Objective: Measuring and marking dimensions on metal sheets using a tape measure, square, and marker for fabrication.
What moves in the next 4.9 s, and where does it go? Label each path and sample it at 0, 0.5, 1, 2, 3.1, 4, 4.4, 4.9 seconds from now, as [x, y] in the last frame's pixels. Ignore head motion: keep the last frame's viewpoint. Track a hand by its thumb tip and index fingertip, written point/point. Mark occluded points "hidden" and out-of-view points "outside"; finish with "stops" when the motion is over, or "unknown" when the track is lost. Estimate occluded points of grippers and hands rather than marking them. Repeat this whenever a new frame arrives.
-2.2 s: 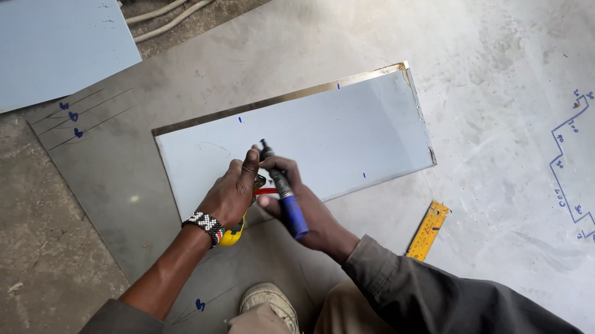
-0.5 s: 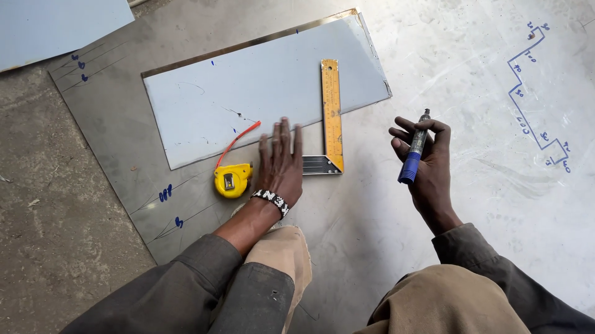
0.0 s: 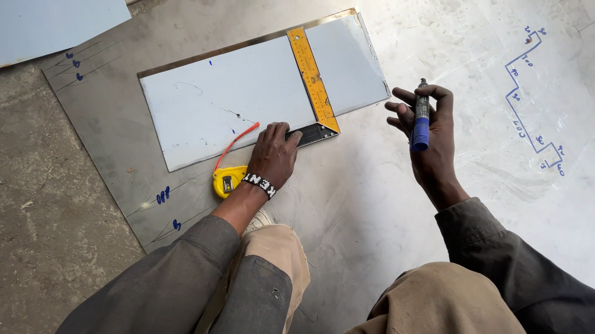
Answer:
blue marker pen: [421, 117] [413, 95] [361, 91] [372, 107] outside [322, 6] [332, 29] [295, 4]
yellow try square with black handle: [315, 88] [309, 89] [307, 89] [306, 85] [297, 36] [296, 38] [296, 39] [213, 74]
left hand: [295, 148]/[299, 135] [287, 151]/[288, 139] [286, 151]/[288, 139] [291, 151]/[288, 136] [259, 29]/[263, 17] [258, 28]/[267, 20] [258, 30]/[267, 23] [173, 60]/[182, 52]
right hand: [400, 103]/[419, 89] [386, 91]/[390, 87] [352, 88]/[351, 81] [360, 104]/[356, 104] outside outside/[318, 2] [321, 24]/[325, 27] outside/[288, 2]

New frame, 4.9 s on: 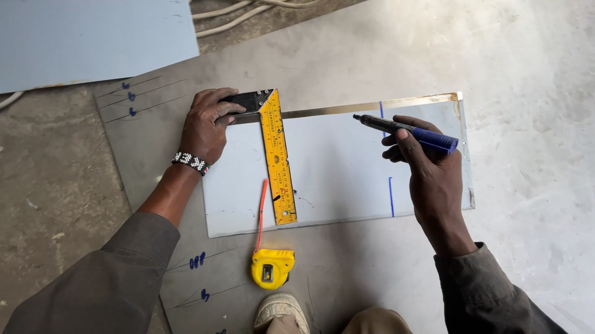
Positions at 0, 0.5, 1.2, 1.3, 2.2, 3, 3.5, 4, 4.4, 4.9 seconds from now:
blue marker pen: [406, 132] [310, 121] [297, 165] [300, 176] [267, 187] [331, 202] [285, 274] [289, 171] [257, 117] [249, 126]
yellow tape measure with red strap: [271, 268] [271, 268] [271, 268] [271, 268] [271, 268] [271, 268] [241, 300] [185, 322] stops
yellow try square with black handle: [276, 151] [267, 151] [267, 153] [267, 155] [147, 134] [258, 162] [257, 151] [249, 142] [249, 140] [252, 138]
small rectangular metal sheet with pale blue film: [335, 167] [335, 167] [335, 167] [335, 167] [313, 148] [294, 133] stops
left hand: [233, 116]/[245, 111] [226, 116]/[235, 115] [226, 117]/[237, 115] [226, 118]/[236, 116] [150, 207]/[164, 194] [217, 218]/[199, 200] [241, 207]/[205, 181] [273, 203]/[247, 187] [276, 201]/[248, 189] [281, 198]/[253, 188]
right hand: [397, 128]/[394, 117] [297, 123]/[303, 112] [281, 169]/[286, 153] [285, 179]/[290, 165] [262, 217]/[263, 202] [306, 209]/[320, 198] [274, 297]/[273, 280] [271, 186]/[282, 176] [253, 112]/[249, 105] [244, 116]/[245, 116]

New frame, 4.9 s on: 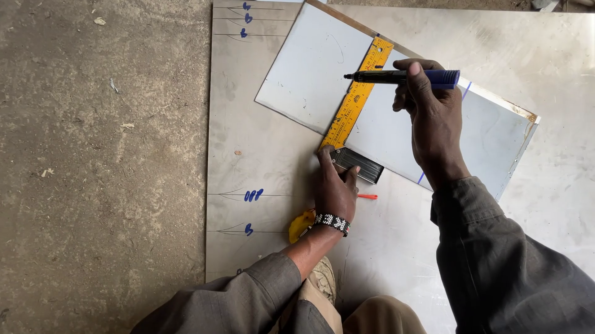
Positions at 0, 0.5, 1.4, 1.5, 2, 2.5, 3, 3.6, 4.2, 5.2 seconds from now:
blue marker pen: [403, 78] [403, 77] [359, 107] [359, 105] [373, 82] [460, 73] [411, 43] [381, 91] [405, 77] [394, 137]
yellow try square with black handle: [353, 101] [355, 102] [354, 103] [354, 103] [354, 105] [300, 108] [253, 106] stops
left hand: [356, 168]/[334, 149] [356, 169]/[337, 151] [357, 168]/[333, 149] [357, 167]/[334, 148] [358, 170]/[336, 151] [299, 168]/[292, 160] [258, 169]/[250, 161] stops
right hand: [412, 64]/[396, 69] [413, 62]/[405, 77] [351, 90]/[356, 107] [351, 90]/[356, 106] [362, 71]/[376, 92] [442, 62]/[453, 63] [395, 37]/[389, 42] [358, 87]/[358, 90] [382, 73]/[380, 75] [375, 130]/[373, 125]

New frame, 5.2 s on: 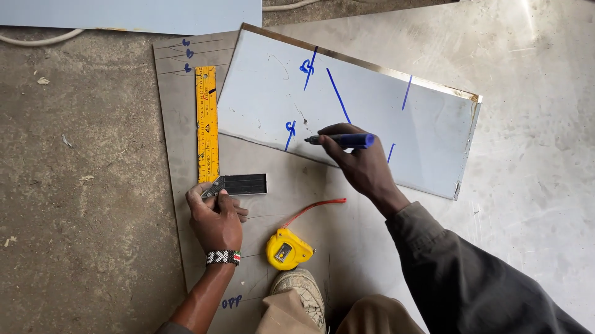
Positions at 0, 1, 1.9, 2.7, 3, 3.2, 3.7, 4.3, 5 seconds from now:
blue marker pen: [340, 140] [390, 87] [403, 83] [453, 98] [454, 90] [456, 97] [434, 151] [420, 143] [413, 124]
right hand: [320, 138]/[319, 132] [363, 82]/[367, 84] [375, 79]/[377, 78] [424, 88]/[429, 94] [423, 84]/[428, 88] [428, 95]/[429, 97] [399, 149]/[402, 148] [387, 136]/[391, 134] [383, 122]/[386, 124]

